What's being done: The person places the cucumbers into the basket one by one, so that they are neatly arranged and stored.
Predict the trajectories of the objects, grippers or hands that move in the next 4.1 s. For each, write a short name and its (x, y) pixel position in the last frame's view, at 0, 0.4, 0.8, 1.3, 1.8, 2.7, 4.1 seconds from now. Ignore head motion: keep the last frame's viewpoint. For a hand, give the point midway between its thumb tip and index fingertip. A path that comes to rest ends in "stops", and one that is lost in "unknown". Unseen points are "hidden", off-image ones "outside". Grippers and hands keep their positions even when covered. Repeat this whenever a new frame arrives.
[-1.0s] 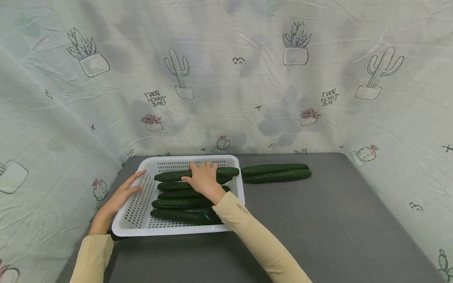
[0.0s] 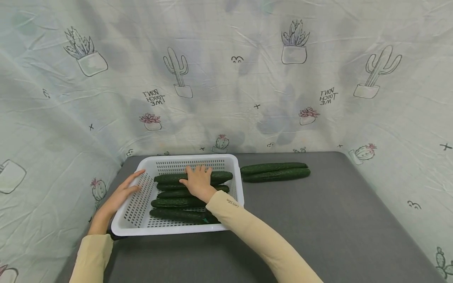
dark green cucumber: (193, 178) (192, 179) (190, 184) stops
right hand: (180, 178) (180, 179) (181, 180) (181, 177) (183, 175) (195, 171) (245, 169)

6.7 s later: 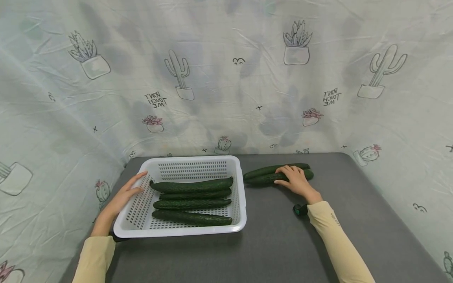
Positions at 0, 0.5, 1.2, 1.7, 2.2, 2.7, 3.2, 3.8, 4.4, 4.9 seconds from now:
dark green cucumber: (279, 178) (280, 177) (282, 174) (284, 167) (284, 161) (276, 163) (267, 165) (256, 166) (241, 169) (227, 173)
right hand: (274, 179) (274, 177) (271, 176) (271, 169) (270, 162) (261, 162) (251, 164) (240, 167) (225, 170) (211, 173)

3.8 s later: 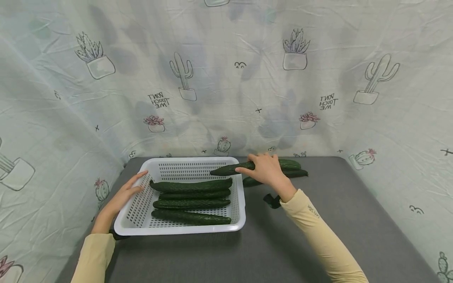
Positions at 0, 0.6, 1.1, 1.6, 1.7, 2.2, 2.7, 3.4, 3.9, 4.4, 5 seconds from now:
dark green cucumber: (256, 167) (241, 169) (227, 172) (213, 176) (211, 177) (204, 176) (195, 179) (187, 207) stops
right hand: (240, 167) (225, 169) (211, 173) (200, 174) (198, 174) (193, 175) (184, 174) (182, 187) (183, 191) (186, 189) (193, 180)

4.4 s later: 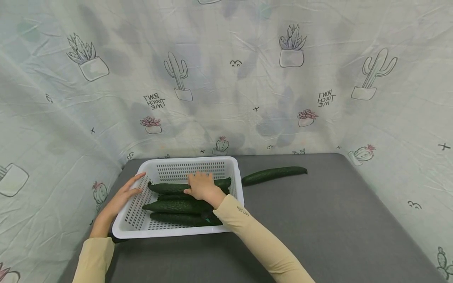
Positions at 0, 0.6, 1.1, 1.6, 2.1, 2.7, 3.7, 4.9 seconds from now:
right hand: (184, 191) (191, 182) (207, 174) (225, 161) (240, 161) (252, 164) (262, 170) (260, 176)

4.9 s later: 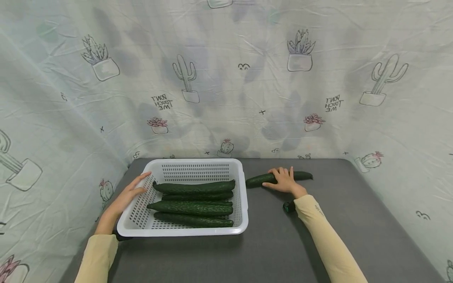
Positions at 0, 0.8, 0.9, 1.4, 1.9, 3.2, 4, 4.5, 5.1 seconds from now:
dark green cucumber: (279, 177) (281, 180) (282, 180) (284, 177) (287, 172) (278, 170) (260, 173) (248, 176) (238, 173)
right hand: (265, 179) (265, 180) (265, 179) (267, 175) (269, 170) (255, 165) (236, 170) (225, 175) (215, 174)

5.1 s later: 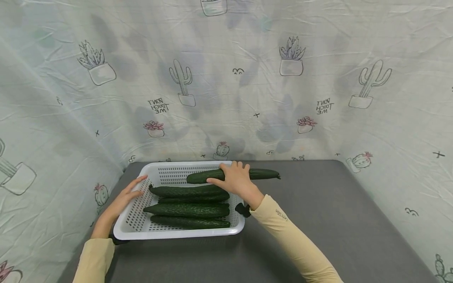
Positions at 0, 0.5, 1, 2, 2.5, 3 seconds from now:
dark green cucumber: (234, 174) (220, 175) (208, 178) (196, 186) (192, 188) (190, 196)
right hand: (211, 175) (199, 175) (188, 176) (178, 186) (173, 187) (171, 196)

